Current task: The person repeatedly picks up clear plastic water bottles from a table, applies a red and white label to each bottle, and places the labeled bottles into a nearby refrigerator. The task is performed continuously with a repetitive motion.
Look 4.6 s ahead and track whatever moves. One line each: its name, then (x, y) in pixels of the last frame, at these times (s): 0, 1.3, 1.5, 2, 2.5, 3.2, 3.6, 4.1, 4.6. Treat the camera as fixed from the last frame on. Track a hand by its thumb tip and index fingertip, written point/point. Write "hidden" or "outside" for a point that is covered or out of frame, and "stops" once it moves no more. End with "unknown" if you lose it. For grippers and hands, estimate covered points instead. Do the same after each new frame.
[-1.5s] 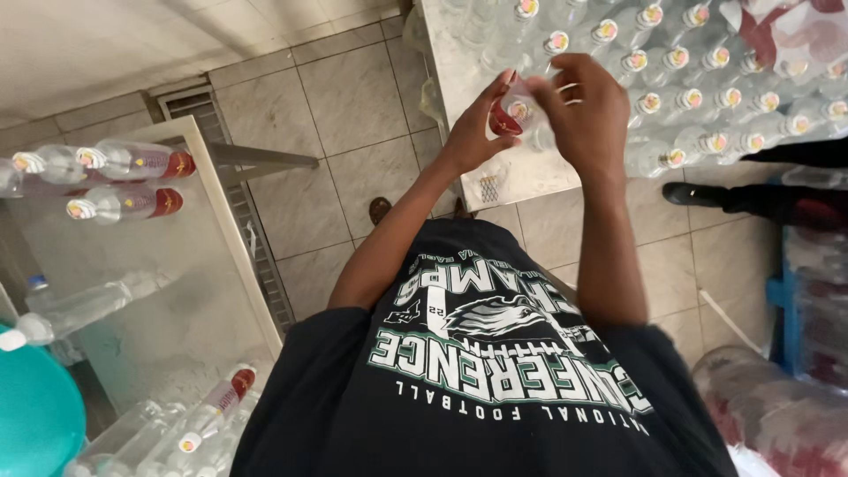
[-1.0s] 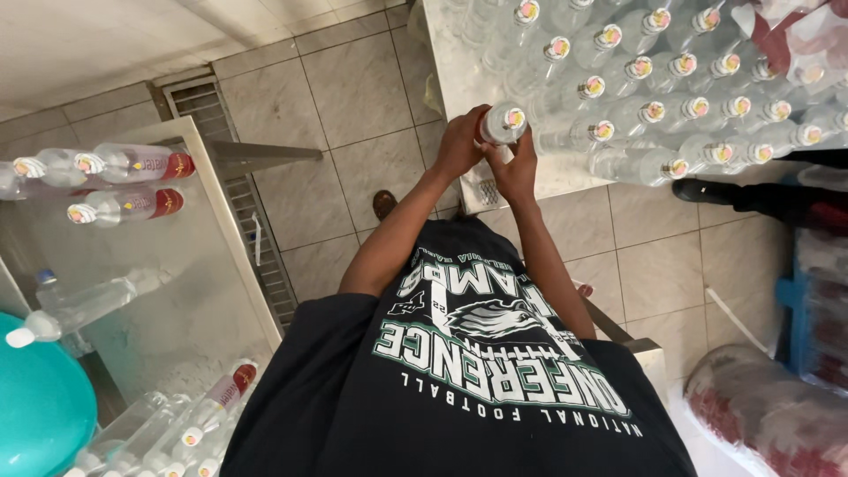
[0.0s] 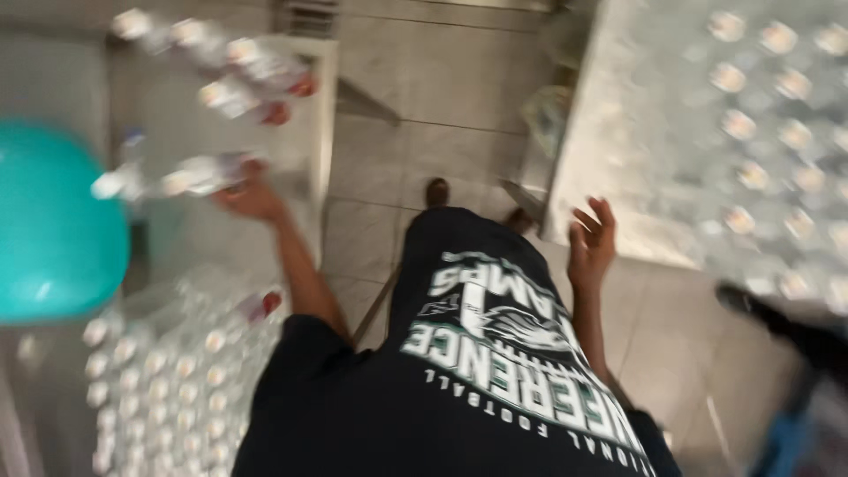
clear water bottle: (212, 174) (191, 126) stops
clear water bottle: (709, 220) (631, 195) stops
red and white label sleeve: (238, 168) (230, 136) stops
red and white label sleeve: hidden hidden hidden (797, 209) (676, 248) (670, 284) (668, 253) (643, 240) (660, 260)
left hand: (245, 159)/(217, 179) (590, 222)/(607, 162) (591, 213)/(592, 162) (668, 240)/(683, 192) (663, 203)/(666, 163) (647, 226)/(647, 216) (639, 209)/(630, 202) (613, 201)/(607, 187) (615, 221)/(606, 213)
right hand: (573, 224)/(606, 200) (765, 217)/(765, 215) outside (728, 230)/(715, 245) (670, 281)/(649, 293) (687, 282)/(676, 305) (738, 286)/(727, 256) (665, 278)/(659, 276) (672, 286)/(682, 289)

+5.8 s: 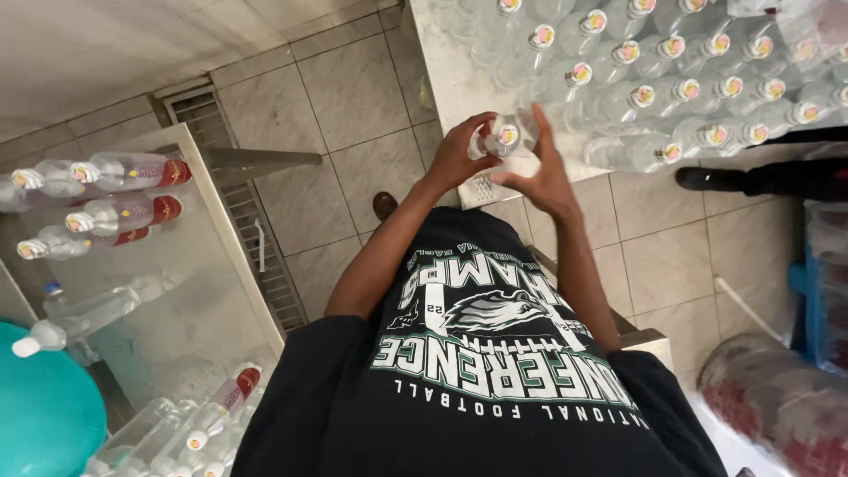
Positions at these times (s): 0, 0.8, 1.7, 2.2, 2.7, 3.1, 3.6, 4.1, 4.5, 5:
clear water bottle: (504, 136) (484, 148) (131, 275) (143, 278) stops
clear water bottle: (616, 105) (616, 105) (616, 105) (616, 105) (580, 139) (571, 143) (562, 141) (555, 149) stops
clear water bottle: (633, 152) (633, 152) (633, 152) (633, 152) (652, 181) (624, 154) (624, 142) stops
red and white label sleeve: (492, 138) (469, 153) (161, 265) (174, 269) stops
red and white label sleeve: hidden hidden hidden hidden hidden hidden hidden outside (757, 68) (573, 181)
left hand: (504, 166)/(496, 112) (495, 163)/(481, 122) (174, 241)/(135, 263) (400, 164)/(386, 156) (564, 160)/(547, 122) (551, 161)/(531, 128) (550, 161)/(525, 123) (492, 178)/(463, 155) (656, 94)/(669, 50) (532, 154)/(520, 144)
right hand: (488, 182)/(539, 103) (463, 171)/(483, 137) (604, 149)/(624, 139) (570, 128)/(616, 133) (609, 183)/(655, 187) (589, 151)/(639, 143) (758, 113)/(763, 108) outside (844, 80)/(832, 93) (640, 209)/(631, 211)

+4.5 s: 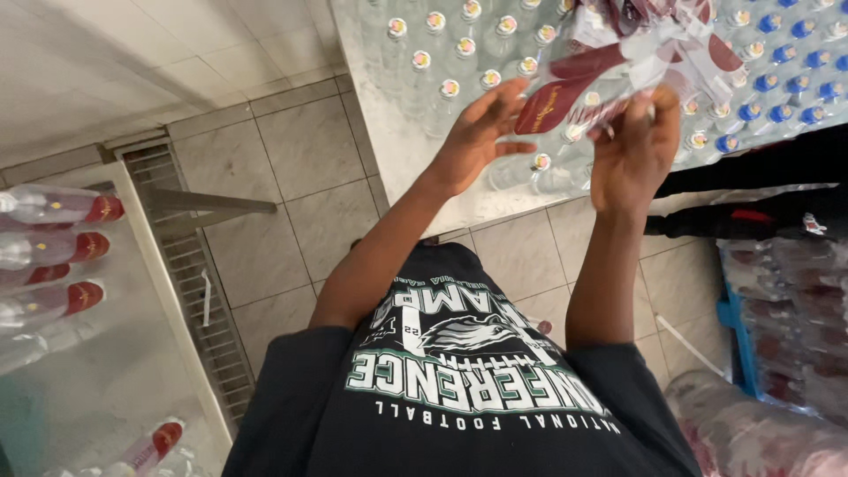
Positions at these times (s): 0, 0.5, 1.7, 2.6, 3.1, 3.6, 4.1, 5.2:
clear water bottle: (463, 170) (463, 170) (463, 170) (454, 173) (403, 194) (69, 328) (37, 314) (25, 324)
clear water bottle: (519, 170) (519, 170) (519, 170) (519, 170) (519, 170) (519, 170) (519, 170) (448, 189)
red and white label sleeve: (586, 87) (349, 220) (461, 145) (459, 162) (366, 199) hidden hidden hidden
left hand: (504, 102)/(528, 80) (421, 158)/(414, 152) (447, 171)/(435, 169) (450, 196)/(437, 161) (417, 214)/(391, 182) (107, 301)/(112, 306) (119, 260)/(77, 296) (456, 206)/(439, 169)
right hand: (643, 94)/(639, 105) (515, 203)/(512, 208) (509, 158)/(514, 160) (440, 190)/(464, 159) (406, 219)/(414, 180) (389, 237)/(387, 215) (505, 185)/(536, 191) (605, 39)/(606, 54)

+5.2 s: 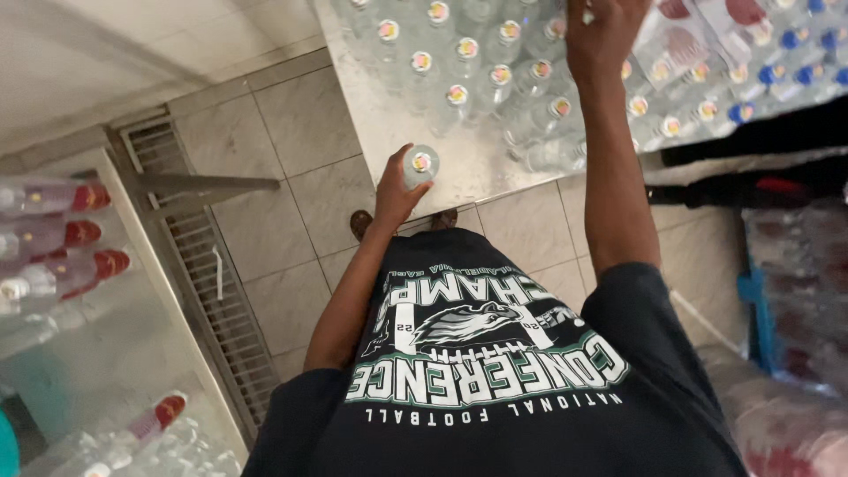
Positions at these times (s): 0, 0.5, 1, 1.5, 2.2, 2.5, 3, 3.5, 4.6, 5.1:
clear water bottle: (420, 166) hidden hidden hidden (412, 165) (412, 165) (420, 166) (436, 170) (100, 352) (70, 331)
red and white label sleeve: hidden (462, 78) (422, 170) (426, 181) (459, 195) (434, 168) (421, 165) (424, 174) (130, 332) (108, 317)
left hand: (431, 183)/(411, 144) (413, 142)/(404, 95) (379, 185)/(354, 120) (370, 173)/(363, 163) (406, 182)/(408, 174) (393, 177)/(399, 174) (424, 192)/(410, 140) (430, 191)/(422, 153) (100, 317)/(117, 333) (86, 291)/(38, 348)
right hand: outside/(582, 8) (471, 117)/(486, 109) (452, 166)/(463, 154) (468, 198)/(470, 196) (483, 192)/(491, 198) (434, 157)/(442, 162) (455, 150)/(457, 133) (428, 191)/(442, 157) (387, 215)/(389, 201) (515, 153)/(526, 142)

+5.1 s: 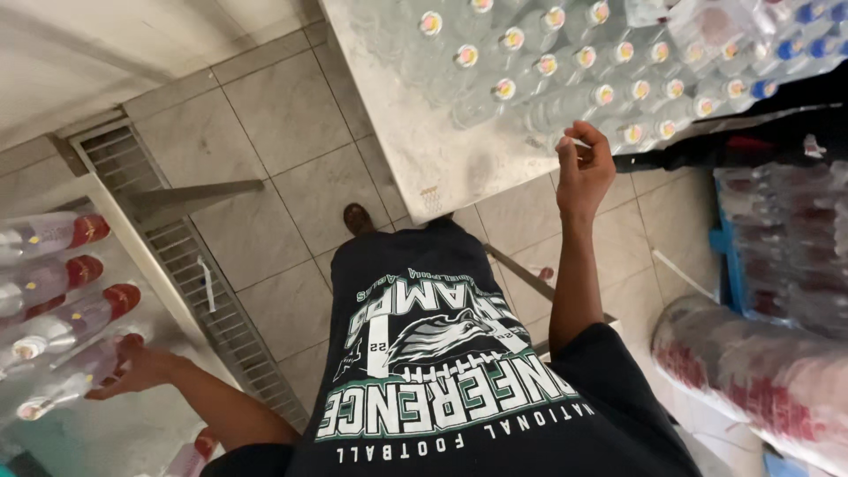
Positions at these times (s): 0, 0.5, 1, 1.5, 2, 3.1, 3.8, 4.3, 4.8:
clear water bottle: (486, 102) (486, 102) (478, 100) (465, 133) stops
red and white label sleeve: hidden hidden outside (552, 27) (522, 101) (509, 181) (514, 143) (474, 131) (453, 142)
left hand: (93, 334)/(53, 405) (417, 182)/(390, 162) (494, 112)/(454, 99) (475, 166)/(434, 137) (482, 128)/(469, 121) (457, 185)/(452, 176) (469, 158)/(468, 151) (492, 163)/(439, 109) (479, 152)/(449, 116)
right hand: (567, 138)/(575, 125) outside outside (638, 52)/(634, 40) (590, 116)/(581, 115) (558, 207)/(547, 205) (585, 135)/(571, 148) (507, 119)/(515, 136) (497, 152)/(496, 104)

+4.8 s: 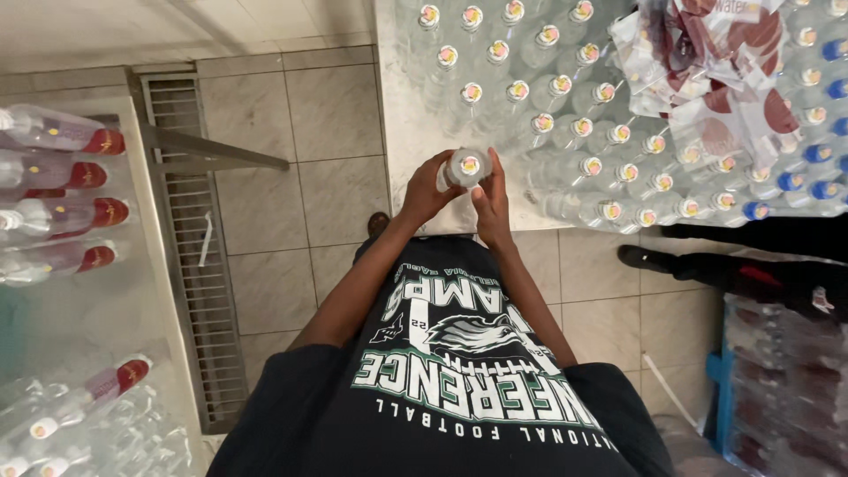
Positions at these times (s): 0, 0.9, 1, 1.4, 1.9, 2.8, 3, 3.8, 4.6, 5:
clear water bottle: (466, 167) (467, 181) (462, 176) (248, 144) (64, 277) (92, 255) stops
clear water bottle: (564, 168) (564, 168) (564, 168) (564, 168) (564, 168) (564, 168) (560, 175) (452, 170) (486, 184) (486, 184)
red and white label sleeve: (450, 172) (455, 187) (430, 182) (269, 148) (117, 259) (123, 250) stops
red and white label sleeve: hidden hidden hidden hidden hidden hidden hidden (728, 127) (555, 210) (463, 252)
left hand: (470, 189)/(455, 149) (480, 194)/(461, 156) (480, 195)/(456, 159) (267, 139)/(227, 143) (74, 237)/(32, 293) (218, 213)/(197, 225) (456, 206)/(441, 184) (481, 185)/(444, 158) (487, 212)/(499, 186) (430, 224)/(414, 209)
right hand: (476, 188)/(492, 149) (495, 234)/(516, 205) (514, 242)/(536, 215) (544, 281)/(565, 263) (431, 234)/(439, 214) (576, 180)/(601, 155) (561, 182)/(566, 165) (670, 166)/(706, 134) (618, 212)/(617, 207) (513, 256)/(516, 248)

